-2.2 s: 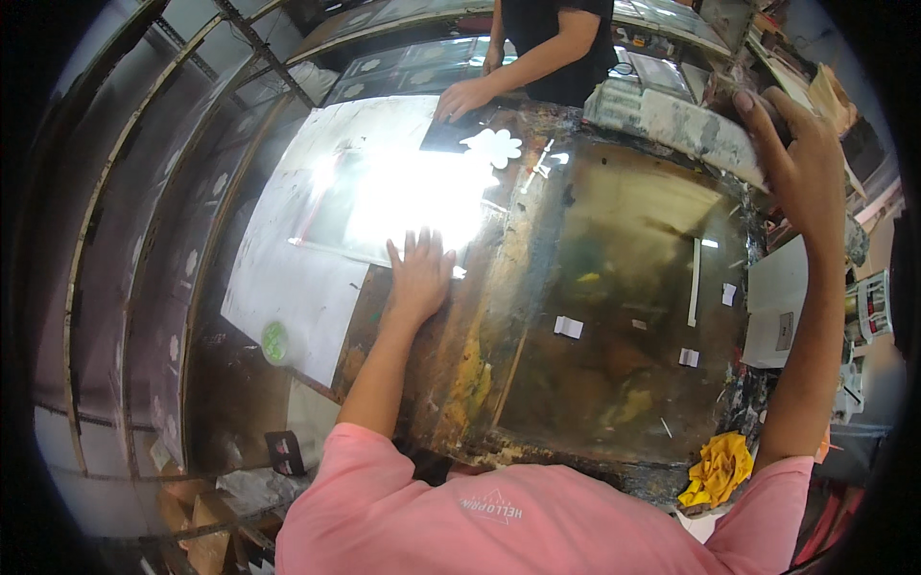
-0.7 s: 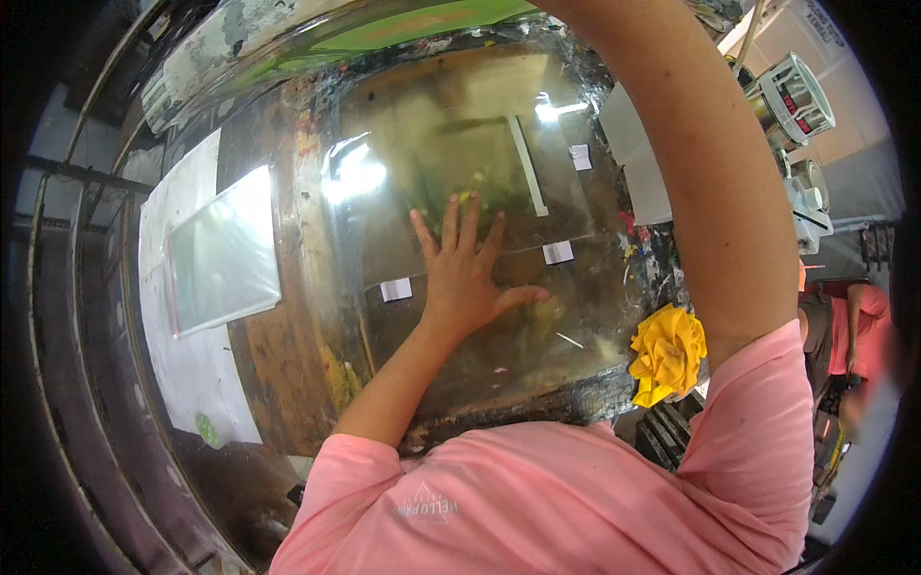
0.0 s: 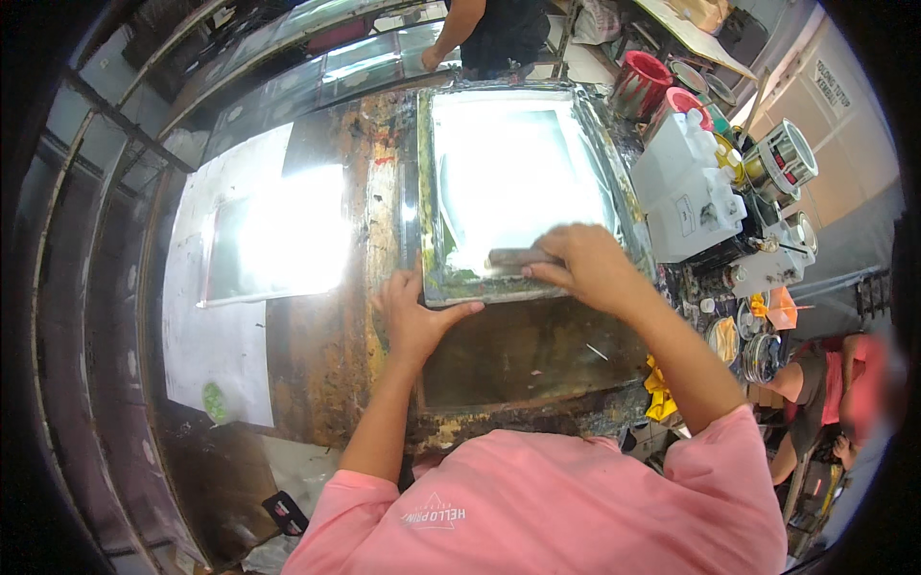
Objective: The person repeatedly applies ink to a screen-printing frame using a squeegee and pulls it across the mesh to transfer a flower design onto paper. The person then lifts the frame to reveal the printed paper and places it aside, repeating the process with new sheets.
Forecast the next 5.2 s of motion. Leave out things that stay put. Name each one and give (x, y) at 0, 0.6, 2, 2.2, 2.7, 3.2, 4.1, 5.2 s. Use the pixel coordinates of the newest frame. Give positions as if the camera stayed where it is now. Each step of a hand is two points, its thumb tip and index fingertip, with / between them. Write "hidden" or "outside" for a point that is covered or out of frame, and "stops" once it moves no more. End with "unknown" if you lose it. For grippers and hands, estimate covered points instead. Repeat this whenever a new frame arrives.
screen-printing frame: (521, 194) (516, 195) (497, 93) (500, 49) (475, 87) (481, 95) (505, 70) (508, 80)
wooden squeegee: (530, 259) (505, 145) (517, 41) outside (534, 29) (537, 32) hidden hidden
clear plastic sheet: hidden hidden (511, 208) (512, 195) (350, 183) (337, 143) hidden hidden
clear plastic sheet: hidden hidden hidden hidden hidden (263, 248) (522, 216) (520, 220)
left hand: (479, 306)/(430, 260) (479, 325)/(422, 264) (486, 299)/(419, 253) (460, 240)/(417, 203) (293, 235)/(280, 223) (315, 269)/(313, 268) (609, 310)/(572, 237) (607, 300)/(564, 228)
right hand: (530, 274)/(539, 253) (492, 155)/(504, 141) (509, 45)/(546, 35) outside (523, 21)/(563, 17) (534, 32)/(563, 16) outside/(549, 17) outside/(557, 30)

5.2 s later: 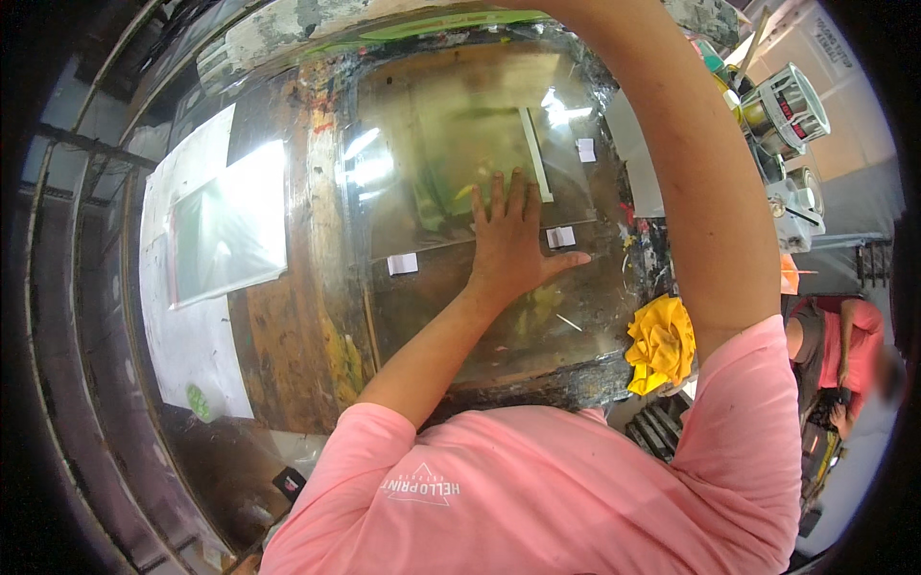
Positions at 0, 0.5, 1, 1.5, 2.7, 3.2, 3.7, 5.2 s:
screen-printing frame: (403, 20) (402, 20) (430, 111) (472, 144) (468, 142) (449, 113) outside (378, 15)
wooden squeegee: hidden hidden (431, 48) (486, 230) (472, 134) (454, 114) hidden hidden
clear plastic sheet: (468, 180) (464, 178) (410, 261) (410, 261) (410, 261) (410, 261) (436, 144) hidden
left hand: (583, 261)/(528, 180) (583, 260)/(534, 182) (434, 207)/(317, 159) (437, 278)/(377, 229) (446, 283)/(366, 231) (402, 221)/(322, 172) (410, 211)/(360, 175) (560, 267)/(514, 180)
right hand: outside outside (393, 56)/outside (487, 247)/(505, 225) (465, 147)/(484, 129) (454, 136)/(485, 101) outside outside

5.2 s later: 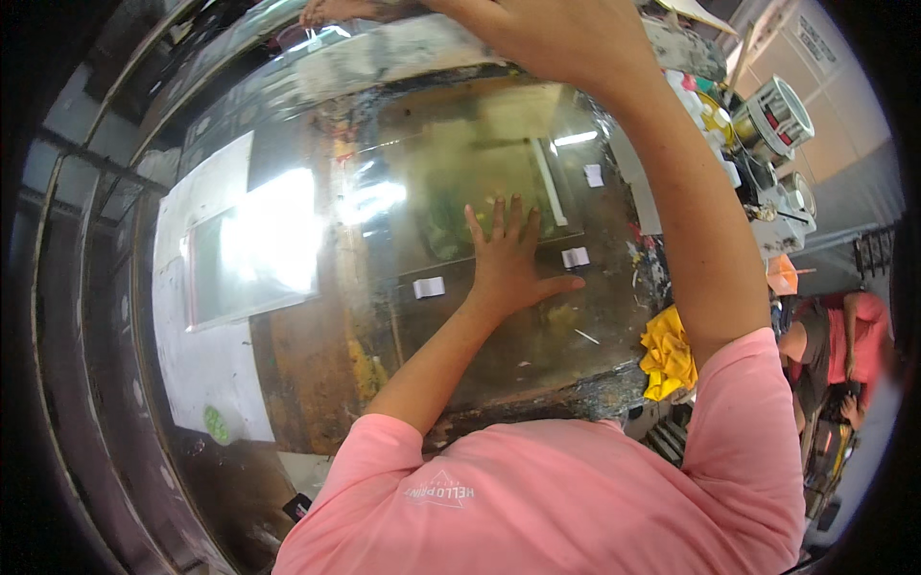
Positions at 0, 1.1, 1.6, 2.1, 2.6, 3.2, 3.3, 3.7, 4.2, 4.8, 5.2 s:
screen-printing frame: (424, 55) (457, 110) (453, 73) (447, 70) (494, 178) (491, 174) (490, 172) (495, 169) (530, 97) (494, 41) (476, 62)
wooden squeegee: hidden (468, 54) (484, 155) (493, 222) (498, 267) (465, 93) (465, 100) (499, 249) (496, 81) outside (486, 11)
clear plastic sheet: (468, 198) (479, 213) (479, 205) (483, 206) (483, 206) (483, 206) (483, 206) (483, 206) (483, 206) (432, 172) (293, 179)
left hand: (574, 286)/(528, 206) (468, 202)/(392, 169) (568, 297)/(537, 232) (527, 252)/(478, 201) (465, 305)/(399, 260) (468, 312)/(393, 257) (467, 312)/(393, 257) (458, 297)/(393, 252) (440, 261)/(360, 218) (337, 224)/(315, 204) (244, 235)/(219, 224)
right hand: outside/(492, 4) (443, 40)/(494, 14) (430, 24)/(496, 14) (432, 27)/outside (503, 282)/(507, 257) (461, 107)/(474, 96) (460, 110)/(474, 98) (491, 259)/(511, 237) (446, 103)/(489, 81) outside (444, 19)/(495, 13)

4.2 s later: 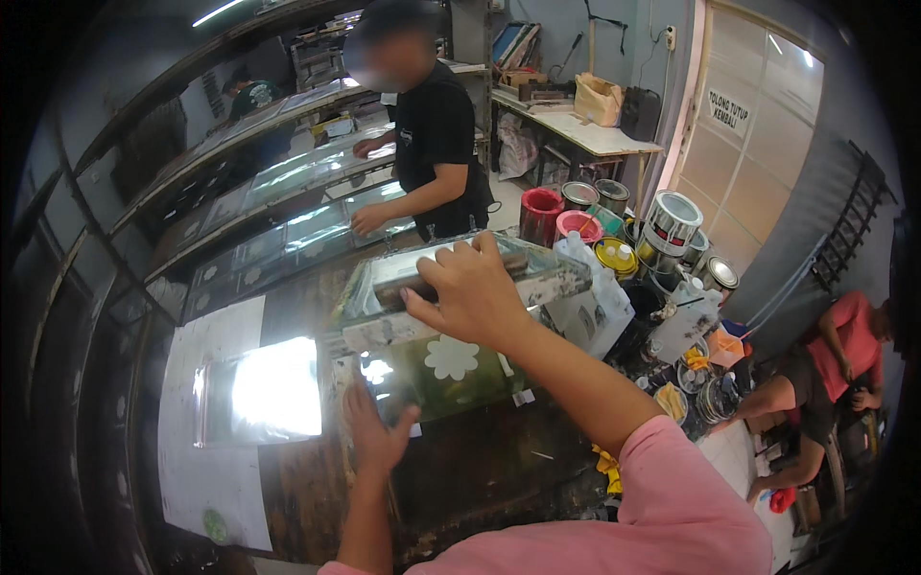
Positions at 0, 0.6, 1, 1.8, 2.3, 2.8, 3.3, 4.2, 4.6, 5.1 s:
screen-printing frame: (460, 287) (434, 255) (425, 269) (397, 251) (403, 261) (407, 263) (405, 264) (412, 263) (445, 342) (454, 345)
wooden squeegee: (439, 280) (427, 216) (429, 235) (404, 213) hidden hidden hidden hidden (452, 370) (455, 352)
clear plastic sheet: (449, 367) (407, 343) (301, 342) (284, 272) hidden hidden hidden hidden hidden hidden
clear plastic sheet: hidden hidden hidden (274, 391) (440, 368) (449, 368) stops
left hand: (417, 409)/(355, 377) (337, 381)/(319, 364) (253, 381)/(233, 366) (336, 406)/(328, 399) (537, 412)/(495, 363) (549, 415)/(509, 370) (539, 407)/(490, 360) (478, 377)/(433, 342) (431, 415)/(387, 383) (443, 458)/(389, 423)
right hand: (409, 297)/(435, 280) (394, 227)/(419, 213) (405, 243)/(435, 233) (397, 222)/(424, 209) (391, 214)/(429, 213) (384, 203)/(426, 202) (389, 213)/(428, 210) (394, 219)/(432, 214) (451, 377)/(462, 353) (447, 369)/(452, 353)

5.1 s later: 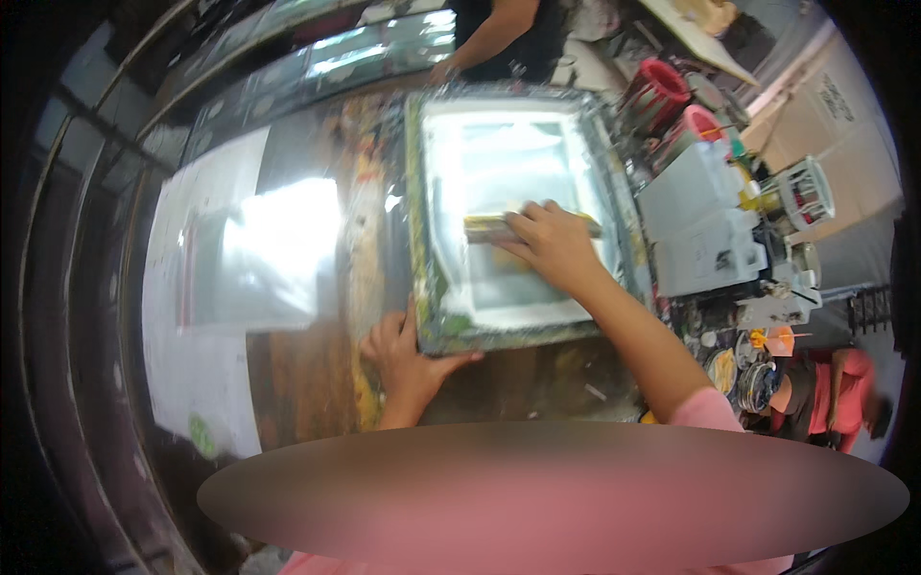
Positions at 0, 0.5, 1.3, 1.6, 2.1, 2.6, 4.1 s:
screen-printing frame: (518, 218) (522, 212) (600, 149) (565, 69) (491, 88) (495, 106) (544, 109)
wooden squeegee: (518, 229) (515, 173) (554, 101) (544, 1) (550, 29) (553, 51) hidden
clear plastic sheet: (507, 244) (507, 244) (507, 244) (513, 227) (302, 202) (285, 183) hidden
clear plastic sheet: hidden hidden hidden hidden hidden (266, 269) (515, 244)
left hand: (474, 360)/(415, 306) (468, 349)/(401, 293) (456, 325)/(401, 279) (442, 262)/(402, 233) (253, 255)/(227, 237) (311, 280)/(301, 262) (605, 334)/(574, 249)
right hand: (504, 249)/(514, 229) (488, 186)/(501, 173) (521, 105)/(571, 98) (518, 0)/outside (549, 20)/(597, 28) (549, 55)/(593, 51) (554, 15)/(598, 30)

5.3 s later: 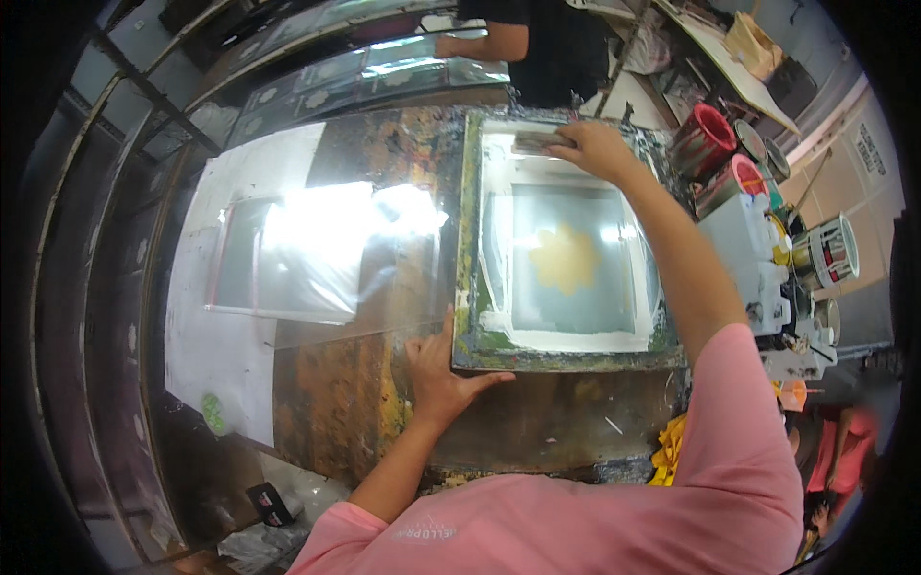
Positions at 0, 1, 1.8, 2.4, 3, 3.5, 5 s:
screen-printing frame: (568, 244) (611, 193) (573, 122) (589, 161) (590, 132) (591, 138) (572, 254)
wooden squeegee: (550, 142) (615, 150) (619, 74) (618, 108) hidden hidden (550, 342)
clear plastic sheet: hidden (556, 273) (317, 244) (325, 221) hidden hidden hidden
clear plastic sheet: (367, 266) (367, 266) (367, 266) (374, 269) (545, 271) (565, 281) hidden
left hand: (510, 380)/(449, 307) (531, 346)/(459, 275) (234, 282)/(219, 266) (411, 271)/(400, 250) (627, 367)/(605, 280) (645, 381)/(627, 300) (500, 366)/(458, 311)
right hand: (548, 159)/(561, 151) (612, 157)/(649, 145) (618, 71)/(652, 82) (608, 101)/(656, 99) (585, 54)/(645, 88) (607, 27)/(643, 43) (556, 352)/(569, 333)

